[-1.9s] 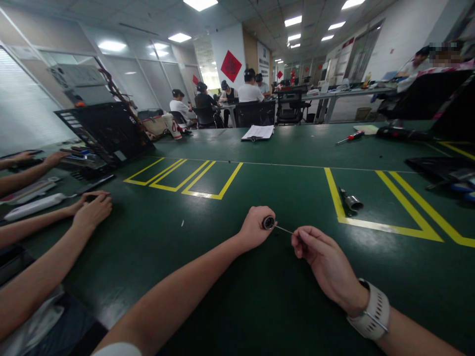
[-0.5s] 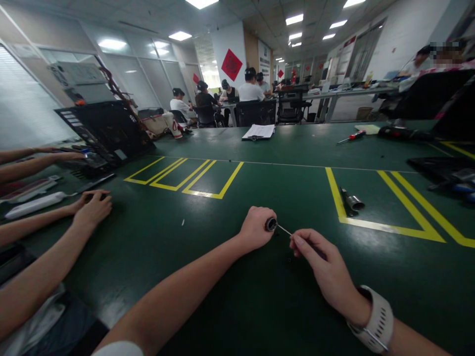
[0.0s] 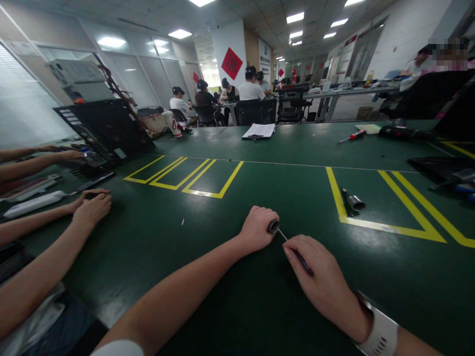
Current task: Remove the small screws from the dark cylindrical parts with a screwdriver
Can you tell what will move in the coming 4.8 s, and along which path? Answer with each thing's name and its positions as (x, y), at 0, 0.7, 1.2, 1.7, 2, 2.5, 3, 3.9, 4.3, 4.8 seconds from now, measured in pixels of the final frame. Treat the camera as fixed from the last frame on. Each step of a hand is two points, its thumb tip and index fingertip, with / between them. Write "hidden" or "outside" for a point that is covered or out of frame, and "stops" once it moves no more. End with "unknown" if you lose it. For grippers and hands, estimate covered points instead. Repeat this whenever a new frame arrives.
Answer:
purple-handled screwdriver: (293, 249) (298, 240) (301, 232) (297, 239) (301, 233) (299, 239) (299, 234) (306, 236) (310, 234) (308, 237)
left hand: (276, 227)/(276, 227) (275, 228)/(276, 229) (278, 228)/(276, 229) (273, 230)/(276, 231) (276, 227)/(276, 228) (273, 229)/(275, 231) (277, 225)/(275, 225) (271, 225)/(273, 227) (271, 233)/(274, 222) (285, 238)/(286, 232)
right hand: (286, 252)/(279, 254) (293, 241)/(291, 248) (305, 227)/(302, 233) (295, 239)/(295, 251) (305, 228)/(302, 234) (296, 240)/(296, 250) (303, 228)/(300, 234) (305, 231)/(305, 240) (308, 224)/(310, 237) (305, 227)/(308, 240)

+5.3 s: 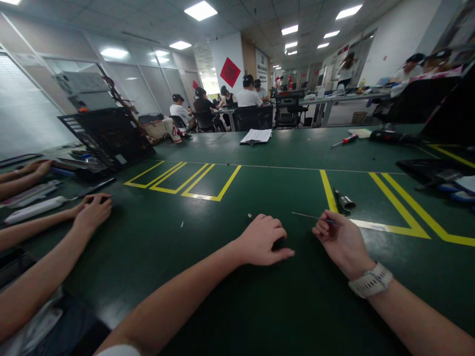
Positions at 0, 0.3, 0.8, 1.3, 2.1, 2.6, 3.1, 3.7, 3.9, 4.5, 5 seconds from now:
dark cylindrical metal part: (262, 226) (256, 224) (236, 212) (226, 213) (212, 215) (209, 208) stops
dark cylindrical metal part: (344, 202) (344, 202) (344, 202) (344, 202) (344, 202) (314, 208) (275, 263) (299, 289) (295, 286) (280, 250) (277, 254)
purple-handled screwdriver: (319, 219) (316, 218) (314, 220) (311, 222) (365, 192) (325, 209) (289, 272) (337, 254) (341, 261) (326, 276) (333, 252)
left hand: (293, 257)/(285, 243) (294, 252)/(288, 247) (254, 223)/(253, 226) (218, 209)/(218, 212) (214, 204)/(217, 198) (269, 257)/(273, 251) (318, 350)/(315, 336) (300, 308)/(303, 278) (295, 300)/(300, 279) (282, 268)/(284, 247) (284, 268)/(285, 242)
right hand: (323, 210)/(326, 218) (320, 210)/(323, 218) (317, 212)/(320, 219) (315, 214)/(316, 221) (347, 191)/(356, 186) (318, 216)/(319, 208) (291, 291)/(278, 274) (333, 245)/(330, 248) (331, 251)/(331, 255) (317, 275)/(319, 284) (328, 242)/(330, 253)

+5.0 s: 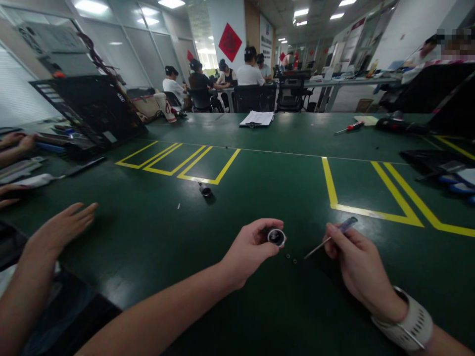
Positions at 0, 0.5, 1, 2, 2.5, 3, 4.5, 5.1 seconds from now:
dark cylindrical metal part: (275, 237) (277, 244) (276, 249) stops
purple-handled screwdriver: (332, 236) (333, 277) (308, 295) (306, 299) (306, 298) (307, 298) hidden (307, 301)
left hand: (281, 251)/(284, 226) (282, 254)/(287, 234) (279, 256)/(288, 243) (281, 254)/(289, 239) stops
right hand: (327, 227)/(327, 237) (325, 282)/(316, 272) (312, 295)/(296, 300) (311, 300)/(296, 307) stops

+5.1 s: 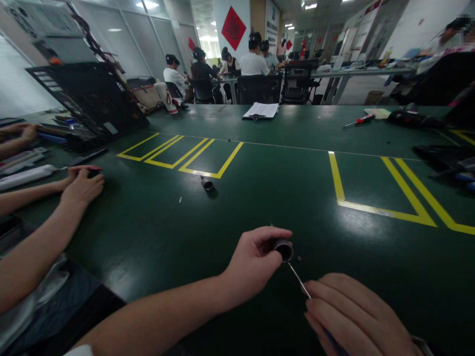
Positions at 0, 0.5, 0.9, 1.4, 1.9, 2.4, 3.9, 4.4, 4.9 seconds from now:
dark cylindrical metal part: (282, 249) (281, 249) (279, 242) (280, 241) (282, 245) (285, 249) (277, 230) (279, 231) (276, 234)
purple-handled screwdriver: (315, 305) (327, 273) (334, 255) (317, 272) (326, 300) (321, 296) (317, 259) (324, 255) (318, 264)
left hand: (286, 257)/(295, 237) (286, 252)/(293, 237) (283, 251)/(286, 230) (285, 249)/(286, 228) (288, 251)/(293, 233) (290, 254)/(297, 239) (283, 241)/(280, 218) (285, 242)/(280, 221) (281, 238)/(283, 225)

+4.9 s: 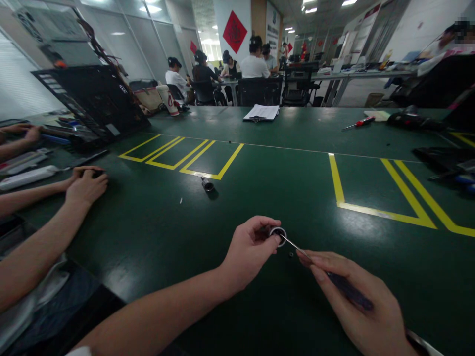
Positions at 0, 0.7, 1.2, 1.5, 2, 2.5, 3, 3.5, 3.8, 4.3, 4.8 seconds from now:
dark cylindrical metal part: (276, 235) (281, 245) (281, 246) (280, 245) (280, 246) (280, 246) (279, 245) (280, 246) (281, 248) (275, 232) (279, 229)
purple-handled screwdriver: (318, 265) (312, 288) (311, 294) (311, 295) (310, 292) (314, 296) (310, 293) (311, 293) (312, 295) (337, 262) (326, 267)
left hand: (281, 239)/(283, 226) (283, 247)/(294, 234) (284, 247)/(293, 236) (284, 246)/(293, 235) (283, 247)/(292, 235) (283, 247)/(292, 234) (281, 245)/(291, 232) (283, 246)/(293, 235) (284, 247)/(294, 236) (279, 244)/(281, 220) (282, 235)/(281, 218)
right hand: (318, 274)/(308, 264) (322, 306)/(300, 295) (320, 308)/(297, 297) (319, 308)/(298, 297) (319, 304)/(297, 295) (326, 306)/(302, 297) (323, 306)/(298, 297) (325, 306)/(299, 297) (324, 303)/(299, 293) (331, 253)/(327, 265) (320, 264)/(318, 276)

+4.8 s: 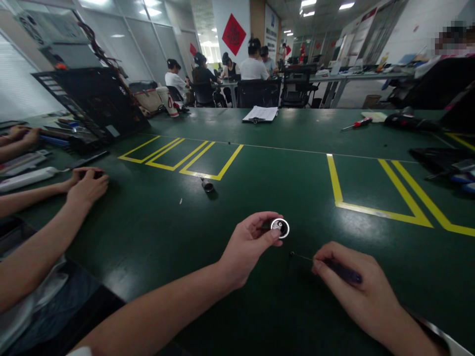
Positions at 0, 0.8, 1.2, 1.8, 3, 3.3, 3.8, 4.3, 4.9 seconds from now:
dark cylindrical metal part: (278, 227) (280, 238) (285, 246) (282, 247) stops
purple-handled screwdriver: (324, 264) (333, 291) (325, 288) (321, 293) (314, 295) (312, 292) (309, 292) (311, 289) (315, 290)
left hand: (280, 234)/(280, 217) (285, 247)/(288, 226) (287, 250)/(295, 233) (279, 243)/(294, 234) (277, 243)/(291, 234) stops
right hand: (318, 261)/(316, 273) (333, 295)/(318, 288) (329, 293)/(310, 287) (330, 297)/(310, 293) (327, 298)/(303, 296) (323, 295)/(299, 290) (323, 299)/(299, 293) (325, 298)/(300, 290) (327, 297)/(304, 291)

